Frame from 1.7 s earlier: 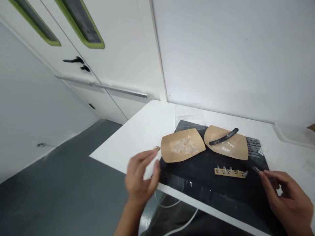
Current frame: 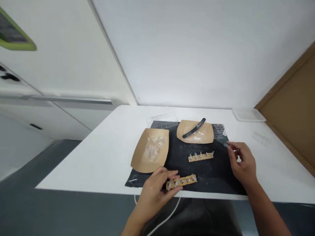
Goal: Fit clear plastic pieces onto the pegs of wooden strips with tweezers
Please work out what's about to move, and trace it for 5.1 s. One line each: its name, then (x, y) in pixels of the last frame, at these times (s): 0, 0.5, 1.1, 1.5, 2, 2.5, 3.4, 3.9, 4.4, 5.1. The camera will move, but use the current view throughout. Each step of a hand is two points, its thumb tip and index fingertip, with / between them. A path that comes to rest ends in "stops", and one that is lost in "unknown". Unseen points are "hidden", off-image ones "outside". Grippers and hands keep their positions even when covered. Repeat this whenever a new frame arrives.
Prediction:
wooden strip with metal pegs: (181, 182) (170, 165) (164, 159) stops
clear plastic nail tip: (226, 146) (226, 147) (210, 162) (208, 165) (207, 164) (208, 165) (212, 161) (208, 151) stops
left hand: (180, 185)/(178, 172) (169, 168)/(166, 158) (196, 173)/(195, 161) (205, 168)/(208, 166) (206, 168)/(207, 167) (204, 171)/(209, 171) (207, 172)/(209, 170) (204, 168)/(210, 164) (207, 169)/(211, 169) (206, 171)/(210, 172)
right hand: (230, 149)/(228, 143) (229, 150)/(224, 144) (215, 164)/(215, 161) (213, 167)/(212, 164) (211, 165)/(210, 162) (211, 168)/(209, 164) (213, 167)/(213, 159) (210, 156)/(207, 148) stops

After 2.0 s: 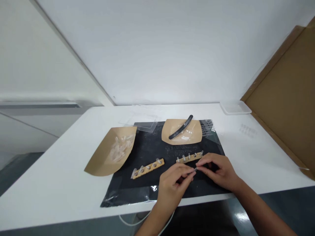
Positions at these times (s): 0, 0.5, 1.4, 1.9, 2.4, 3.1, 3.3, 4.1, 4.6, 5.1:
clear plastic nail tip: (195, 169) (196, 170) (200, 165) (196, 153) stops
right hand: (199, 169)/(198, 166) (199, 172)/(197, 168) (201, 172)/(200, 163) (198, 159)/(194, 150) (197, 158)/(193, 148) (197, 159)/(193, 150) (197, 159)/(194, 152) (197, 160)/(194, 156) (197, 159)/(196, 158) (197, 158)/(198, 157)

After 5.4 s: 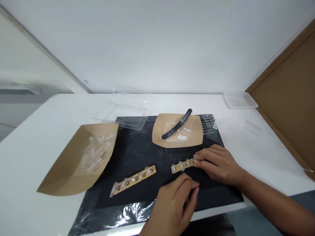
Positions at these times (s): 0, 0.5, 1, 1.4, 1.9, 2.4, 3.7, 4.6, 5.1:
right hand: (197, 163)/(198, 165) (196, 161)/(201, 167) (197, 162)/(200, 168) (196, 162)/(198, 167) (198, 162)/(197, 166) (195, 162)/(198, 163) (196, 165)/(194, 156) (196, 163)/(195, 151) (196, 163)/(195, 152)

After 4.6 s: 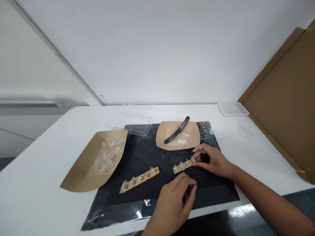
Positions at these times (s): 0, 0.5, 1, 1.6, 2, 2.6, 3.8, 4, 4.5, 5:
left hand: (193, 187)/(197, 187) (193, 187)/(197, 187) (185, 179)/(192, 176) (195, 167)/(194, 160) (195, 164)/(194, 161) (195, 163)/(195, 159) (196, 163)/(195, 162) (198, 166)/(195, 162) (197, 162)/(192, 165) (198, 162)/(194, 165)

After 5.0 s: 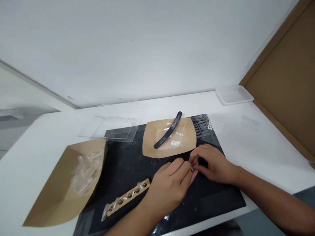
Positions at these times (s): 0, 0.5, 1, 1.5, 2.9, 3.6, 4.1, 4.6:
left hand: (195, 171)/(190, 175) (202, 177)/(193, 173) (193, 167)/(192, 174) (193, 166)/(192, 171) (192, 171)/(187, 171) (192, 170)/(190, 171) (192, 171)/(192, 170) (190, 165)/(187, 166)
right hand: (196, 165)/(192, 164) (193, 166)/(191, 164) (197, 165)/(191, 164) (194, 166)/(191, 163) (192, 168)/(190, 157) (193, 168)/(190, 159) stops

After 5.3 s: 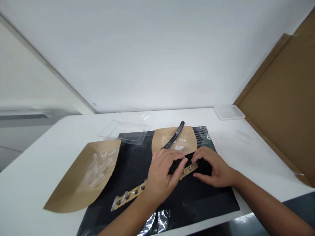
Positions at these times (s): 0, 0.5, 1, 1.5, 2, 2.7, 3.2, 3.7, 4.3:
clear plastic nail tip: (187, 158) (193, 167) (195, 167) (196, 172) (198, 172) (196, 169) (196, 174) stops
left hand: (184, 159)/(185, 159) (190, 165)/(192, 169) (192, 169)/(196, 167) (193, 172)/(196, 176) (196, 172)/(197, 177) (191, 171)/(197, 170) (192, 176)/(196, 176) stops
right hand: (195, 175)/(193, 164) (193, 170)/(194, 169) (196, 166)/(197, 169) (197, 172)/(199, 177) (199, 175)/(199, 178) (196, 176)/(198, 175) (195, 179)/(198, 180) stops

